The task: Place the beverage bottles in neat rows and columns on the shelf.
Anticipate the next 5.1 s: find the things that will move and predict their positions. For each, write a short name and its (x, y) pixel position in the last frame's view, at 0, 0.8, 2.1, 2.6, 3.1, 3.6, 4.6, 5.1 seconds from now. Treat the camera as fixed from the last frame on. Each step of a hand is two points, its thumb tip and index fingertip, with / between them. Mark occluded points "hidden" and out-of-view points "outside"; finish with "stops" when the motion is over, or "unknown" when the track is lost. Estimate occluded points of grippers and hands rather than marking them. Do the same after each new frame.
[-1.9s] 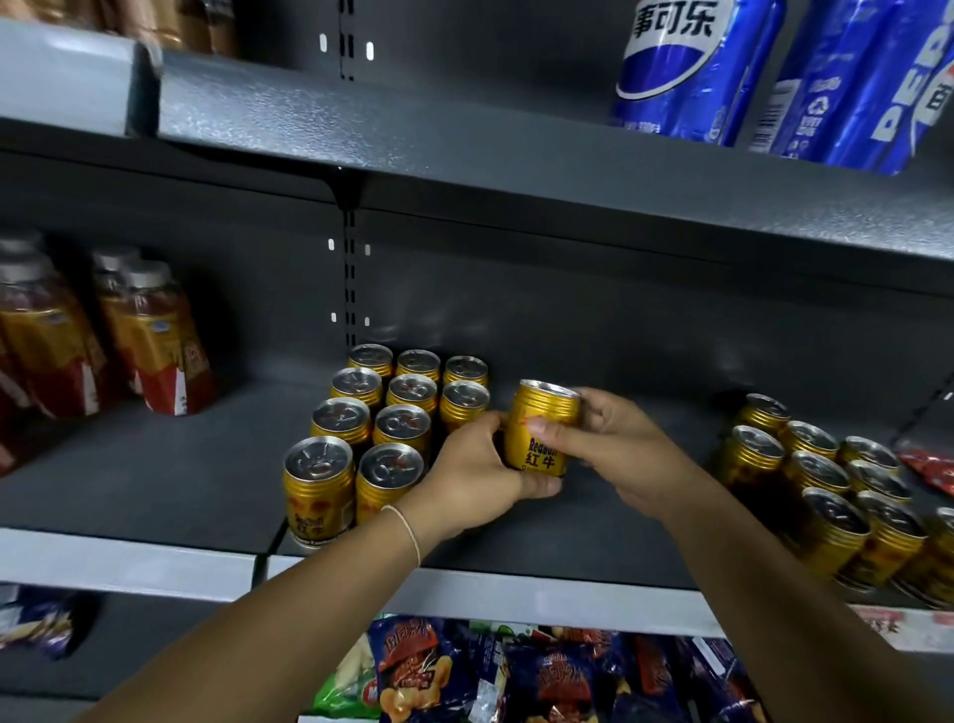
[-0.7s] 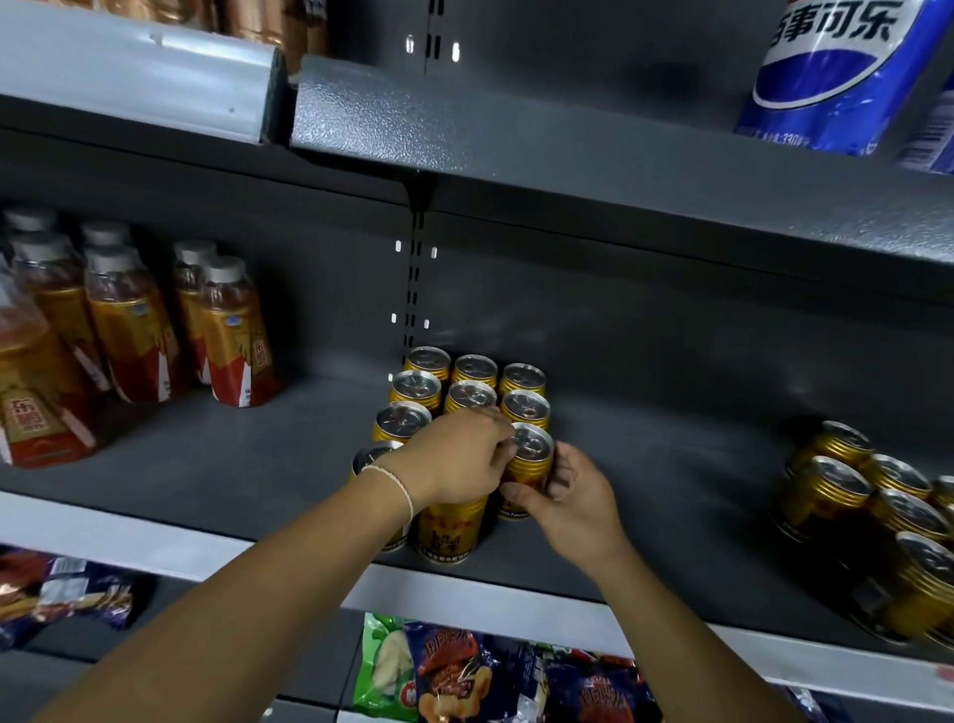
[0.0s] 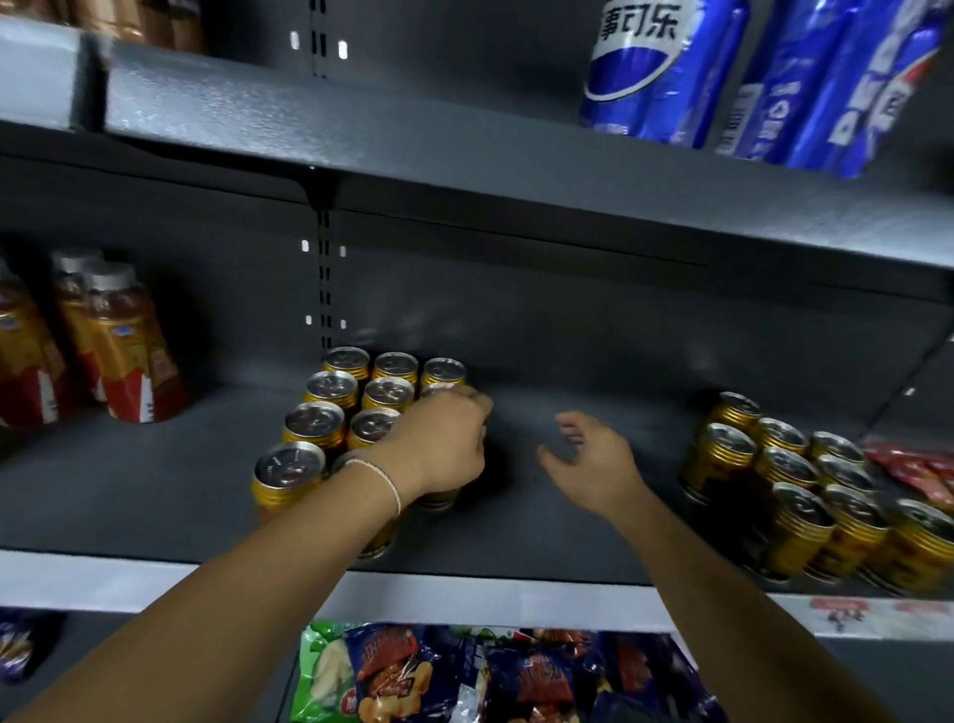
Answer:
gold Red Bull can: (717, 462) (685, 479) (440, 526) (435, 512) (446, 505) (440, 510) stops
gold Red Bull can: (789, 532) (789, 532) (789, 532) (789, 532) (789, 532) (789, 532) (710, 483) (576, 420)
left hand: (480, 428)/(482, 416) (604, 497)/(606, 458) (394, 507)/(438, 468) (399, 514)/(426, 451) (408, 519)/(431, 463) (581, 492)/(599, 439) (726, 538)/(688, 480) (577, 454)/(572, 420)
right hand: (536, 451)/(553, 421) (661, 443)/(677, 420) (426, 542)/(445, 489) (418, 537)/(446, 480) (414, 542)/(448, 483) (660, 489)/(675, 457) (681, 414)/(698, 431) (570, 406)/(557, 397)

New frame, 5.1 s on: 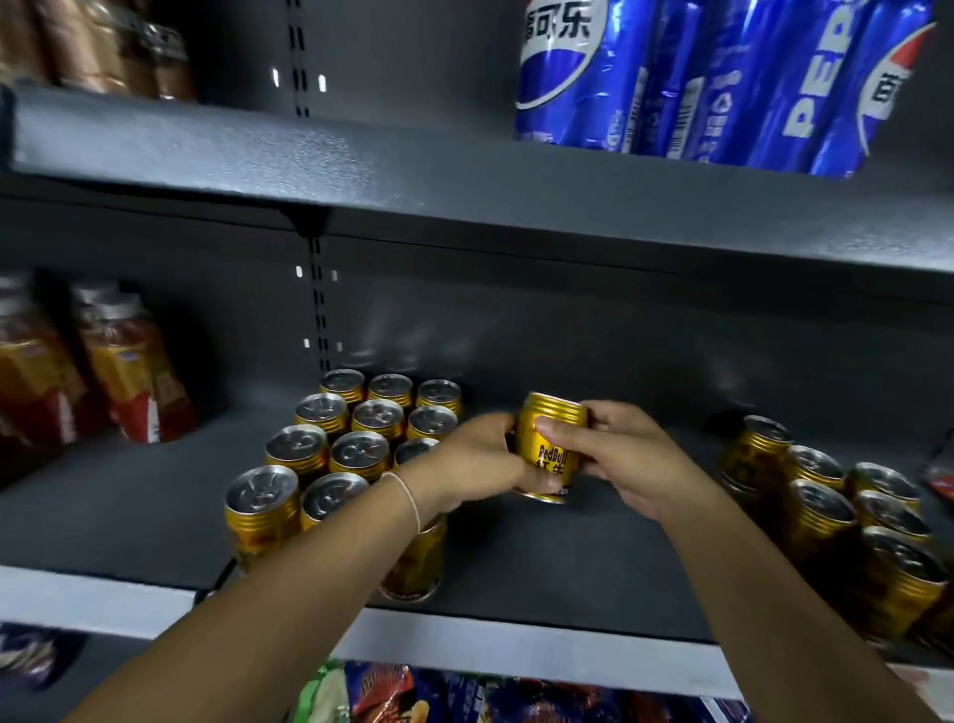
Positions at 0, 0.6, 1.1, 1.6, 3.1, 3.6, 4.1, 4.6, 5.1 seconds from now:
gold Red Bull can: (547, 447) (489, 431) (490, 419) (487, 419) (489, 406) stops
gold Red Bull can: (811, 523) (811, 523) (811, 523) (811, 523) (754, 533) (627, 468) (530, 467) (489, 449) (487, 444)
left hand: (557, 483)/(553, 446) (458, 427)/(455, 390) (458, 429)/(455, 390) (454, 427)/(453, 391) (678, 546)/(673, 507) (653, 528)/(621, 475) (491, 459)/(506, 432) (465, 446)/(467, 418) (467, 445)/(466, 409)
right hand: (541, 431)/(539, 421) (464, 444)/(490, 422) (470, 436)/(494, 410) (489, 432)/(519, 412) (727, 491)/(742, 467) (620, 418)/(639, 423) (517, 463)/(537, 444) (461, 471)/(489, 434) (458, 465)/(484, 432)

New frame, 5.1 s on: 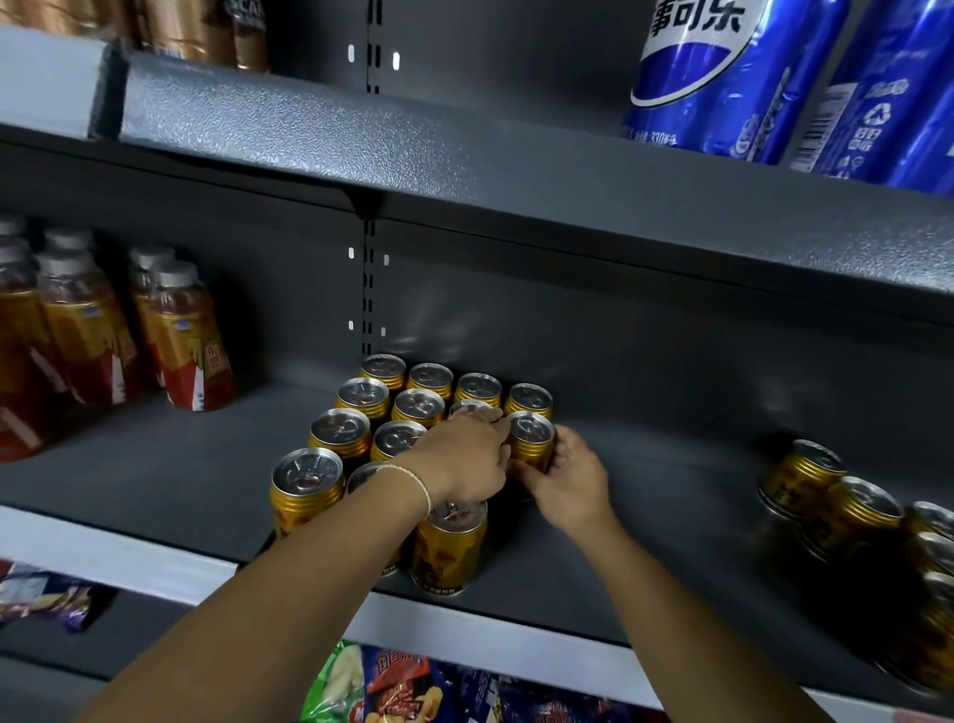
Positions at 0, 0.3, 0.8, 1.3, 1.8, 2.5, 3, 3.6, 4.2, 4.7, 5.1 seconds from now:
gold Red Bull can: (927, 631) (927, 631) (927, 631) (912, 614) (784, 580) (606, 498) (529, 501) (525, 494) stops
left hand: (510, 445)/(509, 407) (494, 447)/(507, 421) (696, 525)/(702, 479) (809, 618)/(807, 569) (802, 641)/(788, 555) (579, 506)/(594, 474) (497, 456)/(517, 429) (500, 462)/(509, 453) (549, 468)/(562, 449) (811, 581)/(809, 537) (915, 663)/(905, 608)
right hand: (498, 463)/(524, 432) (573, 422)/(575, 429) (794, 507)/(799, 498) (908, 583)/(922, 565) (796, 528)/(821, 514) (603, 483)/(599, 473) (502, 521)/(536, 472) (495, 515)/(529, 466) (610, 476)/(615, 463) (934, 575)/outside outside

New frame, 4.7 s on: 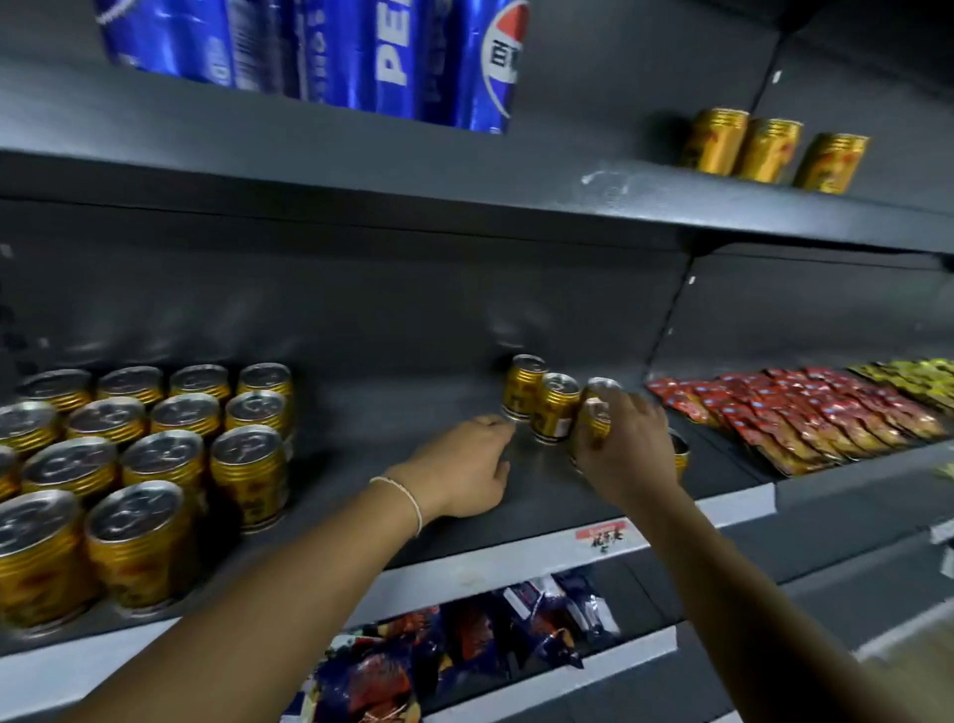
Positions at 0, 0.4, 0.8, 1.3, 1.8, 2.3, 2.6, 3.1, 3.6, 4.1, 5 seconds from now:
gold Red Bull can: (675, 455) (643, 464) (586, 454) (397, 438) (289, 519) (263, 532) (253, 529) (227, 540) (247, 523) stops
gold Red Bull can: (595, 422) (595, 422) (595, 422) (595, 422) (595, 422) (595, 422) (595, 422) (595, 422) (595, 422) (596, 434) (411, 397)
left hand: (507, 459)/(510, 426) (575, 491)/(573, 455) (586, 501)/(573, 448) (405, 502)/(380, 438) (191, 479)/(213, 447) (210, 495)/(219, 449) (208, 500)/(219, 449) (215, 476)/(225, 456) (449, 446)/(447, 404) (541, 461)/(529, 431) (418, 426)/(413, 402)
right hand: (583, 425)/(597, 399) (641, 453)/(656, 438) (576, 424)/(606, 399) (370, 431)/(391, 434) (261, 549)/(280, 487) (235, 570)/(257, 496) (229, 563)/(266, 486) (240, 526)/(290, 472) (541, 428)/(549, 413) (578, 426)/(600, 398) (399, 400)/(407, 390)

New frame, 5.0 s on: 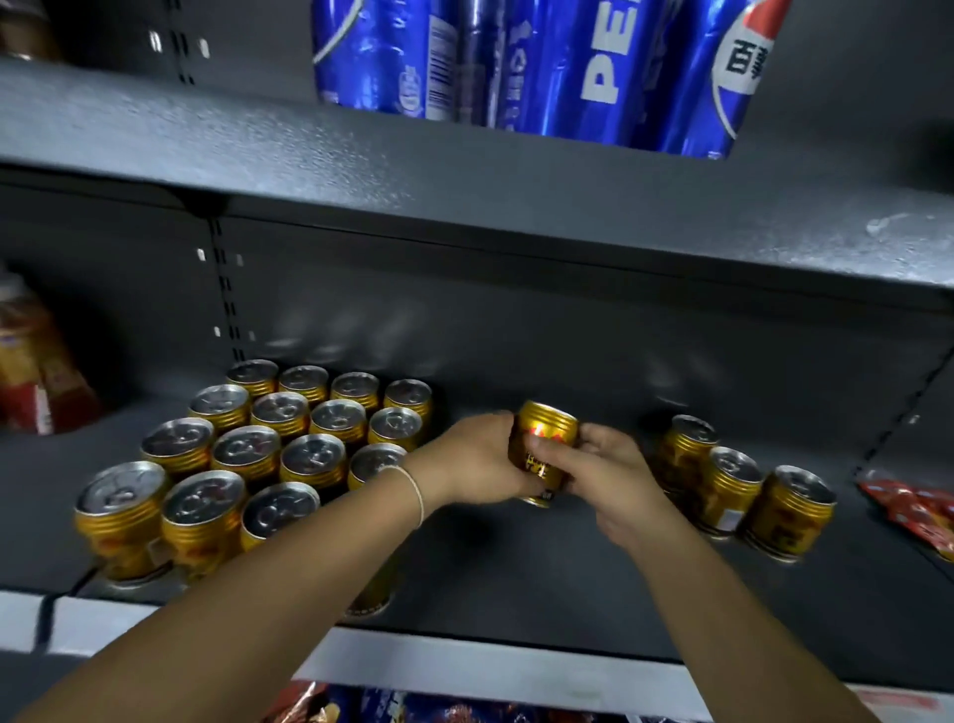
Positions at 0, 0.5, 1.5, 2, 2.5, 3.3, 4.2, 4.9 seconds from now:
gold Red Bull can: (543, 452) (469, 442) (456, 417) stops
gold Red Bull can: (724, 490) (724, 490) (724, 490) (724, 490) (707, 501) (608, 468) (455, 470) (450, 449)
left hand: (545, 484)/(543, 455) (420, 417)/(422, 404) (434, 416)/(437, 384) (491, 411)/(484, 400) (654, 491)/(644, 465) (624, 537)/(603, 466) (424, 451)/(435, 420) (428, 457)/(436, 411)
right hand: (528, 448)/(538, 437) (445, 458)/(468, 426) (435, 434)/(468, 414) (568, 434)/(592, 410) (699, 475)/(722, 442) (609, 446)/(631, 400) (422, 498)/(461, 456) (428, 479)/(456, 451)

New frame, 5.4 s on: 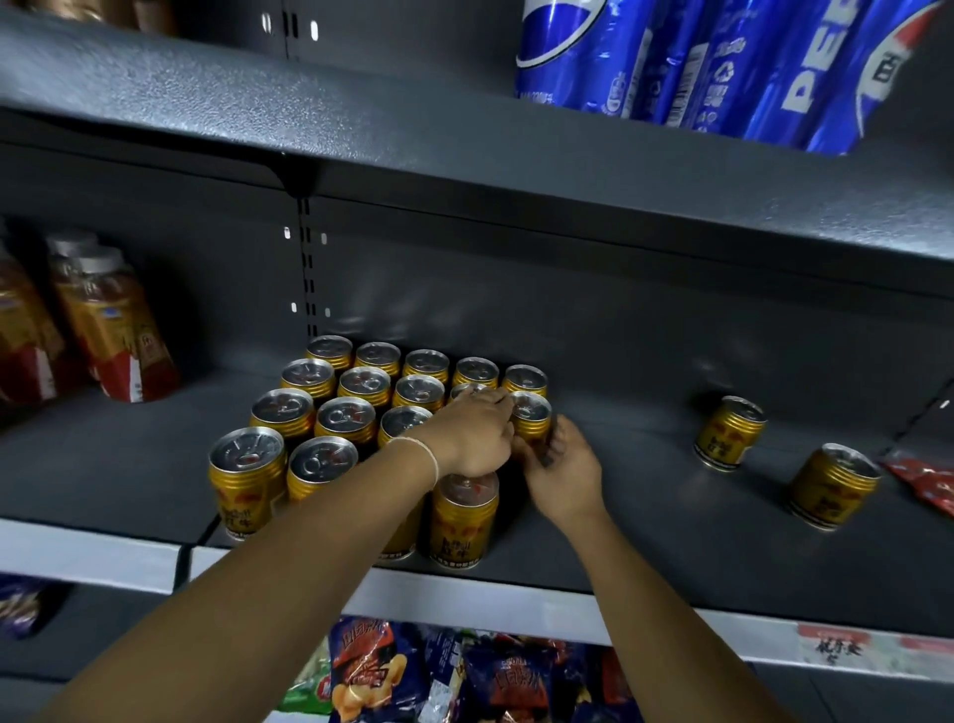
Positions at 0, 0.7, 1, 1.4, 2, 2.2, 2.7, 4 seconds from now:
gold Red Bull can: (832, 486) (832, 486) (824, 485) (786, 501) (652, 489) (602, 486) (529, 471) (532, 467)
left hand: (512, 423)/(511, 390) (727, 464)/(727, 434) (779, 498)/(773, 461) (785, 523)/(767, 473) (676, 537)/(660, 449) (572, 480)/(585, 409) (500, 451)/(512, 418) (499, 455)/(516, 426)
right hand: (511, 443)/(534, 419) (792, 458)/(808, 431) (823, 471)/(845, 445) (778, 473)/(799, 438) (656, 489)/(642, 456) (599, 487)/(606, 453) (508, 499)/(531, 454) (513, 489)/(535, 441)

